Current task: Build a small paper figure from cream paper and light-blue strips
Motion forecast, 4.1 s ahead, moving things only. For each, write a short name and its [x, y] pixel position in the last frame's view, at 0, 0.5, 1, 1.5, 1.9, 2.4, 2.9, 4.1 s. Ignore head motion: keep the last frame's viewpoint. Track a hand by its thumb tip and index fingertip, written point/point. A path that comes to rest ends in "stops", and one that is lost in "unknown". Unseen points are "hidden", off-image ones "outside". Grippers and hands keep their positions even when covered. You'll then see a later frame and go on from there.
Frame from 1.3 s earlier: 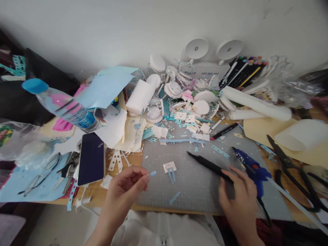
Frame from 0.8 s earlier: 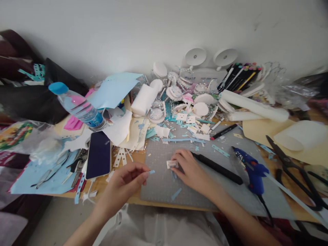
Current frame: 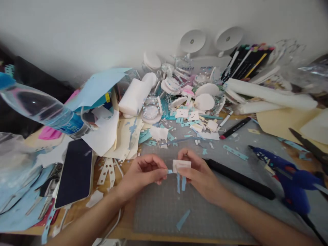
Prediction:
left hand: [168, 172]/[165, 172] [167, 170]/[164, 169] [167, 175]/[166, 173] [167, 171]/[166, 160] [168, 170]/[167, 159] [169, 172]/[166, 161] [168, 170]/[165, 163] [170, 170]/[167, 173]
right hand: [177, 168]/[180, 164] [178, 173]/[182, 169] [178, 173]/[184, 170] [178, 174]/[182, 170] [176, 175]/[181, 171] [175, 178]/[178, 173] [176, 176]/[174, 173] [177, 173]/[177, 167]

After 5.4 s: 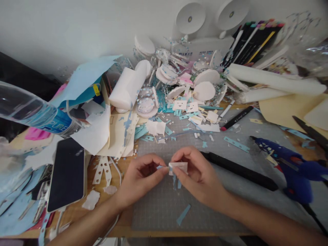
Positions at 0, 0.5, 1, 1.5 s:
cream paper figure with blue legs: [178, 168] [177, 167] [177, 190] [164, 183]
short light-blue paper strip: [162, 167] [163, 168] [161, 189] [151, 186]
left hand: [169, 168]/[167, 171] [173, 173]/[170, 173] [178, 200]/[168, 198] [161, 194]/[155, 200]
right hand: [175, 168]/[176, 164] [174, 166]/[177, 163] [191, 156]/[189, 158] [196, 159]/[198, 180]

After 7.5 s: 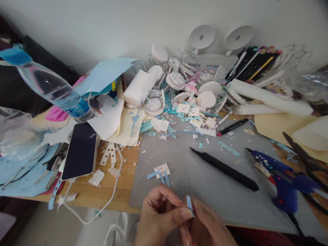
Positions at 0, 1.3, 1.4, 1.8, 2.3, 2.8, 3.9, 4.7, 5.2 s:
cream paper figure with blue legs: [162, 171] [173, 174] [171, 173] [170, 174] [170, 173] stops
short tapered light-blue paper strip: [190, 204] [187, 177] [185, 175] [180, 174] [179, 173] stops
black pen-shaped craft knife: [225, 169] [225, 169] [225, 169] [225, 169] [225, 169] [225, 169] [225, 169] [214, 169] [218, 166]
long light-blue paper strip: hidden hidden hidden [178, 131] [178, 131] [178, 131] [178, 131] [178, 131] [190, 131]
left hand: [190, 210]/[178, 207] [163, 190]/[173, 178] [161, 190]/[170, 180] [163, 194]/[172, 184] [170, 190]/[172, 178] [169, 189]/[172, 178] [162, 188]/[168, 178] [152, 175]/[164, 167] [180, 131]/[180, 130]

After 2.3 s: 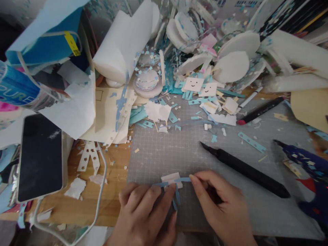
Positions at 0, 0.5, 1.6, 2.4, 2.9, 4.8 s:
black pen-shaped craft knife: [246, 170] [246, 170] [246, 170] [227, 167] [231, 163] hidden
long light-blue paper strip: [186, 126] [186, 126] [186, 126] [186, 126] [203, 121] [142, 110]
left hand: [173, 208]/[175, 188] [171, 207]/[176, 189] [162, 207]/[170, 194] [146, 202]/[165, 188] [186, 122]/[187, 120] [198, 112]/[197, 112]
right hand: [193, 177]/[194, 189] [191, 178]/[191, 187] [186, 180]/[191, 180] [244, 187]/[242, 173] [252, 187]/[251, 173] unknown

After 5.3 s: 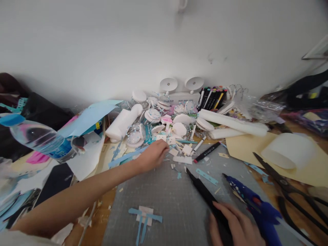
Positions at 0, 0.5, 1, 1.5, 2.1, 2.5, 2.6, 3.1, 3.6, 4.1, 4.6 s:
thin light-blue paper sliver: hidden [156, 181] [148, 194] [149, 195] [150, 197] [149, 196] [148, 196] [152, 194] [149, 198] [149, 201] [147, 197]
left hand: [167, 150]/[168, 154] [149, 188]/[149, 197] [137, 194]/[139, 201] [127, 207]/[137, 209] [109, 173]/[120, 180] [123, 189]/[130, 200] [120, 193]/[129, 204] [127, 208]/[144, 210] [129, 208]/[145, 207] stops

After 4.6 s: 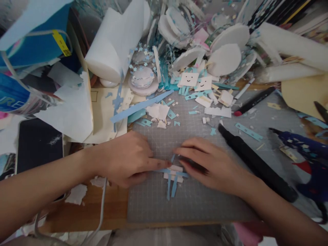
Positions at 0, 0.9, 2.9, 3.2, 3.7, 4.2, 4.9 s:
cream paper figure with blue legs: [174, 174] [167, 155] [168, 151] stops
short tapered light-blue paper strip: [183, 175] [180, 153] stops
thin light-blue paper sliver: [173, 158] [207, 203] [207, 191] [201, 193] [192, 196] [194, 193] [194, 193]
black pen-shaped craft knife: [257, 163] [257, 163] outside outside outside [315, 231] [284, 232]
left hand: [150, 169]/[171, 167] [160, 163]/[162, 150] [201, 212]/[208, 195] [206, 207]/[210, 197] [197, 199]/[201, 180] stops
right hand: [184, 161]/[173, 157] [220, 193]/[217, 201] outside [301, 202]/[298, 191] [278, 199]/[277, 190] unknown

